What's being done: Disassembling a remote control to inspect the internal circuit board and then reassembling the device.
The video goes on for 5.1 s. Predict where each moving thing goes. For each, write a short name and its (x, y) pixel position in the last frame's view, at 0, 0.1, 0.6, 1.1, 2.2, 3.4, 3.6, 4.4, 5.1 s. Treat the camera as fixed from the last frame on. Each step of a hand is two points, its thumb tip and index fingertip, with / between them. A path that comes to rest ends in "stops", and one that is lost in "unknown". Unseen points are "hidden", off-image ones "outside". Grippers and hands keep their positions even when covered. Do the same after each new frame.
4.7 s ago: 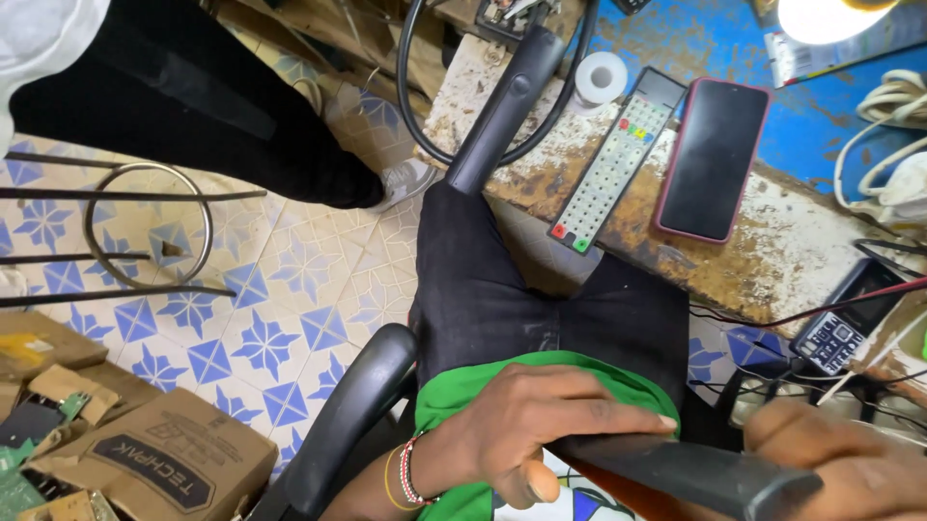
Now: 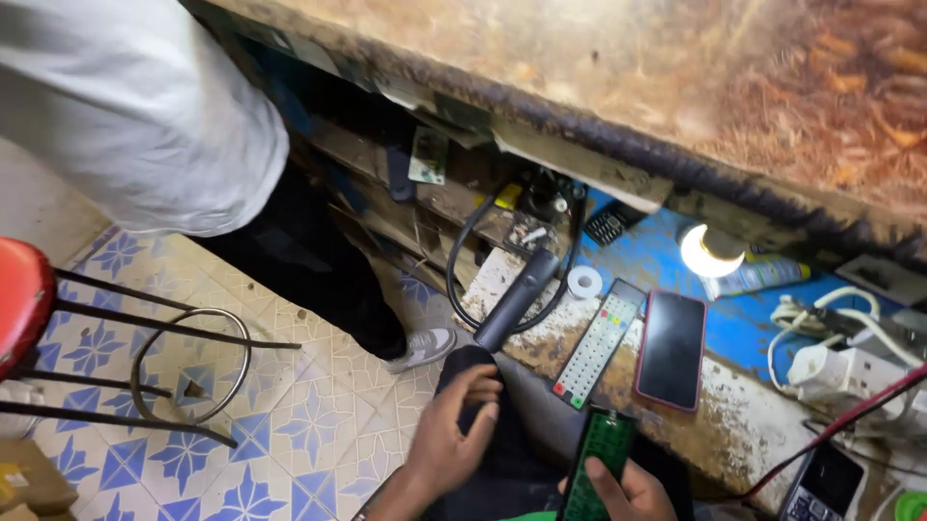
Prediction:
black remote body with green circuit board: (597, 470) (583, 477) (563, 466) (548, 445) (524, 428) (559, 437) (554, 436) (544, 431) (497, 413)
left hand: (492, 404)/(492, 368) (522, 409)/(532, 379) (544, 398)/(575, 382) (509, 380)/(550, 375) (490, 367)/(512, 363) (535, 423)/(572, 390) (531, 419)/(567, 385) (533, 418)/(560, 402) (497, 391)/(517, 381)
right hand: (586, 447)/(569, 470) (576, 446)/(557, 472) (560, 484)/(538, 482) outside/(578, 440) (536, 504)/(530, 481) (611, 520)/outside (609, 520)/outside (569, 518)/outside (587, 401)/(572, 388)

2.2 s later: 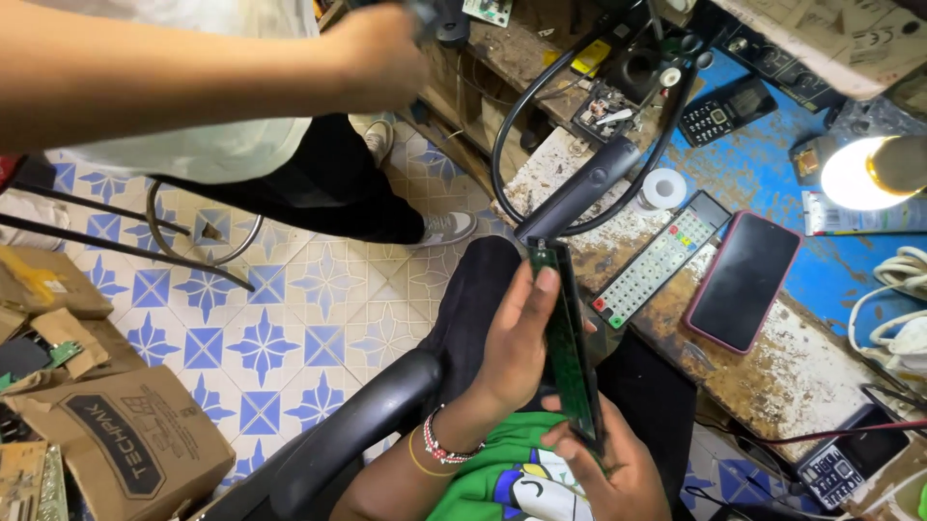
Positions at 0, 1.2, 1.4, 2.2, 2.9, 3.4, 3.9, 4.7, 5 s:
black remote body with green circuit board: (566, 344) (616, 368) (613, 368) (594, 356) (534, 321) (598, 292) (686, 373) (650, 377) (601, 329)
remote front cover with keypad: (660, 259) (660, 259) (660, 259) (660, 259) (660, 259) (756, 436) (700, 371) (653, 373) (596, 325)
left hand: (548, 275)/(570, 272) (612, 361)/(654, 323) (606, 353)/(648, 315) (597, 347)/(624, 330) (540, 298)/(563, 291) (576, 255)/(632, 282) (674, 331)/(728, 374) (670, 356)/(688, 368) (592, 290)/(630, 285)
right hand: (562, 421)/(553, 392) (655, 462)/(558, 451) (659, 467)/(561, 449) (601, 447)/(550, 439) (637, 324)/(626, 308) (837, 507)/(800, 436) (788, 360)/(791, 317) (722, 334)/(750, 288) (676, 417)/(653, 356)

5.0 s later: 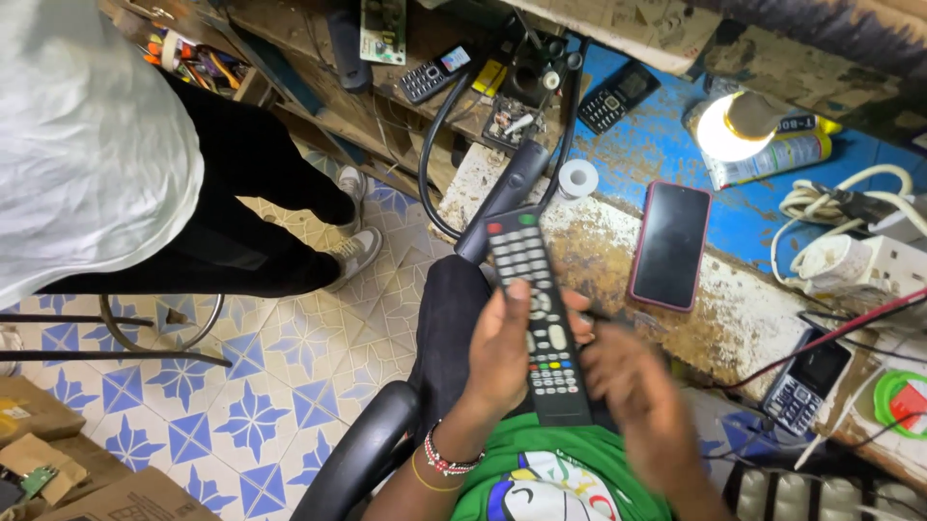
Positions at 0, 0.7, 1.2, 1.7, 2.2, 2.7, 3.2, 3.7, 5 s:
black remote body with green circuit board: (539, 321) (517, 320) (523, 331) (535, 342) (556, 369) (602, 423) (561, 367) (549, 353) (538, 338)
remote front cover with keypad: (536, 318) (506, 323) (512, 335) (523, 343) (554, 380) (600, 430) (562, 379) (541, 356) (529, 341)
left hand: (519, 288)/(558, 275) (479, 295)/(518, 293) (498, 321)/(539, 318) (523, 323)/(530, 312) (534, 366)/(592, 317) (619, 434)/(646, 398) (582, 368)/(606, 325) (518, 305)/(533, 299) (522, 321)/(522, 302)
right hand: (620, 386)/(598, 335) (580, 409)/(576, 373) (578, 413)/(572, 373) (572, 412)/(574, 371) (591, 408)/(575, 379) (583, 414)/(570, 387) (590, 408)/(563, 374) (561, 406)/(549, 367) (565, 409)/(574, 370)

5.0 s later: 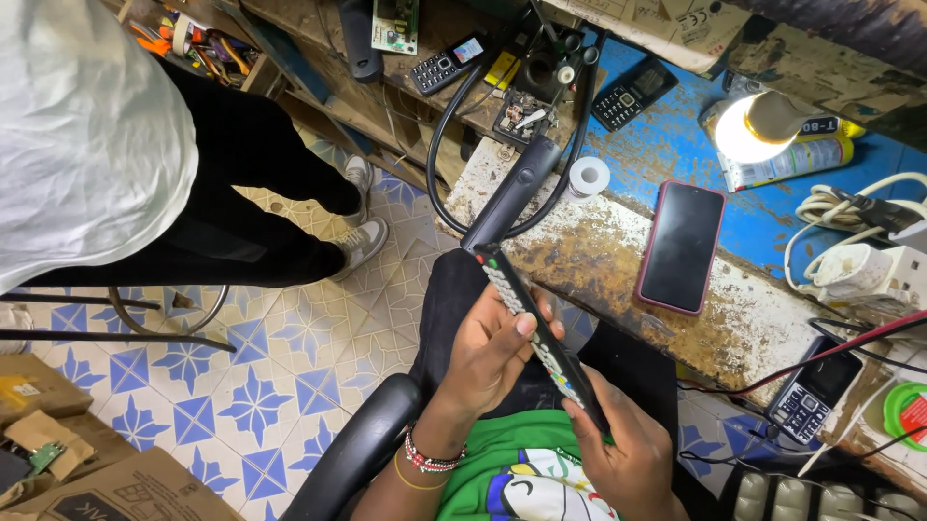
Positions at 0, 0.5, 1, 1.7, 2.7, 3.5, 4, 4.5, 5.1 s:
black remote body with green circuit board: (545, 336) (520, 336) (507, 346) (519, 356) (527, 307) (535, 316) (512, 314) (509, 315) (509, 322)
remote front cover with keypad: (536, 339) (520, 340) (507, 348) (519, 357) (526, 316) (535, 327) (513, 321) stops
smartphone in pink case: (681, 246) (693, 246) (708, 271) (679, 345) (638, 380) (622, 377) (598, 357) stops
left hand: (530, 318)/(530, 299) (554, 327)/(549, 305) (514, 302)/(526, 314) (535, 313)/(543, 310) (566, 311)/(572, 300) (576, 326)/(574, 322) (558, 314)/(559, 300) (554, 312)/(553, 300) (551, 311)/(555, 299)
right hand: (570, 408)/(580, 369) (632, 280)/(727, 259) (681, 306)/(709, 261) (730, 358)/(608, 333) (678, 372)/(582, 341) (673, 364)/(583, 339) (614, 386)/(596, 332) (606, 400)/(599, 332) (598, 414)/(597, 337)

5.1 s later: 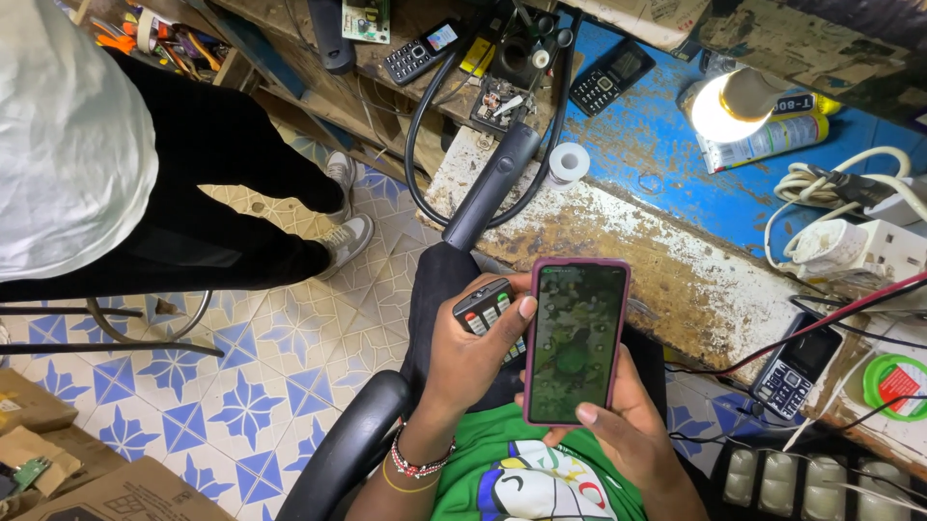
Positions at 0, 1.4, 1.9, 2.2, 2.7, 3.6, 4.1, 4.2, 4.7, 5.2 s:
black remote body with green circuit board: (488, 314) (485, 295) (493, 295) (523, 300) (525, 311) (537, 326) (515, 324) (510, 323) (486, 321) (449, 371)
remote front cover with keypad: (491, 320) (485, 299) (493, 301) (520, 310) (525, 318) hidden hidden hidden (486, 326) (516, 358)
smartphone in pink case: (575, 342) (577, 340) (589, 369) (560, 412) (542, 428) (541, 430) (538, 429) (539, 429) (620, 380) (630, 363)
left hand: (529, 301)/(535, 289) (480, 280)/(489, 260) (515, 290)/(508, 272) (550, 315)/(537, 296) (549, 321)/(543, 303) (549, 341)/(558, 314) (562, 398)/(560, 323) (562, 396)/(561, 324) (475, 310)/(473, 295) (382, 260)/(409, 309)
right hand: (581, 403)/(579, 325) (591, 426)/(579, 328) (598, 439)/(594, 335) (597, 482)/(548, 375) (577, 495)/(545, 378) (567, 499)/(537, 391) (565, 495)/(535, 388) (573, 498)/(535, 393) (649, 442)/(612, 356) (652, 415)/(630, 330)

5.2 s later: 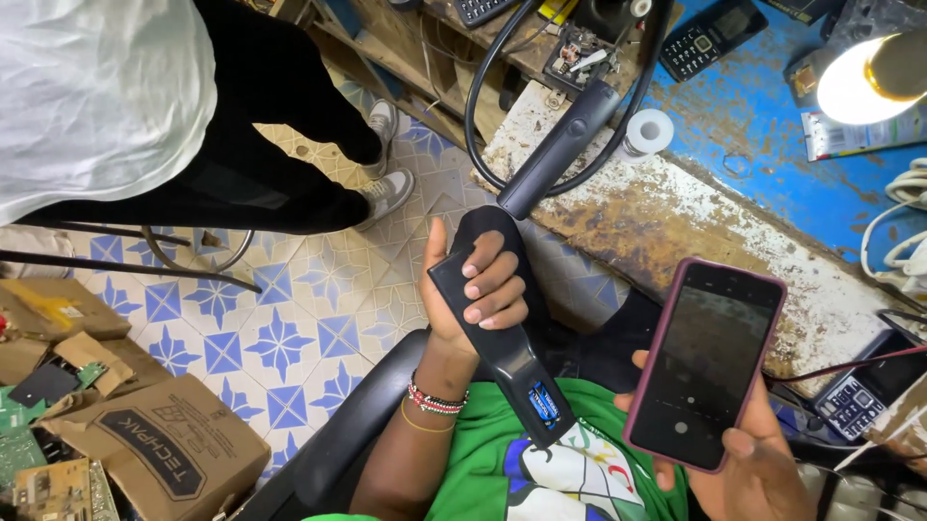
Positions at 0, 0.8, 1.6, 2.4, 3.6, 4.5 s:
black remote body with green circuit board: (501, 344) (596, 381) (589, 326) (575, 285) hidden hidden
remote front cover with keypad: (571, 339) (602, 384) (589, 326) (575, 292) hidden hidden
smartphone in pink case: (704, 363) (717, 362) (720, 367) (692, 379) (601, 418) (598, 415)
left hand: (441, 218)/(466, 275) (579, 352)/(604, 432) (584, 323)/(602, 317) (577, 289)/(592, 252) (621, 384)/(625, 294) (602, 348)/(627, 306)
right hand: (729, 425)/(704, 327) (748, 415)/(720, 327) (752, 421)/(727, 329) (728, 434)/(708, 335) (642, 496)/(595, 366) (636, 496)/(589, 380)

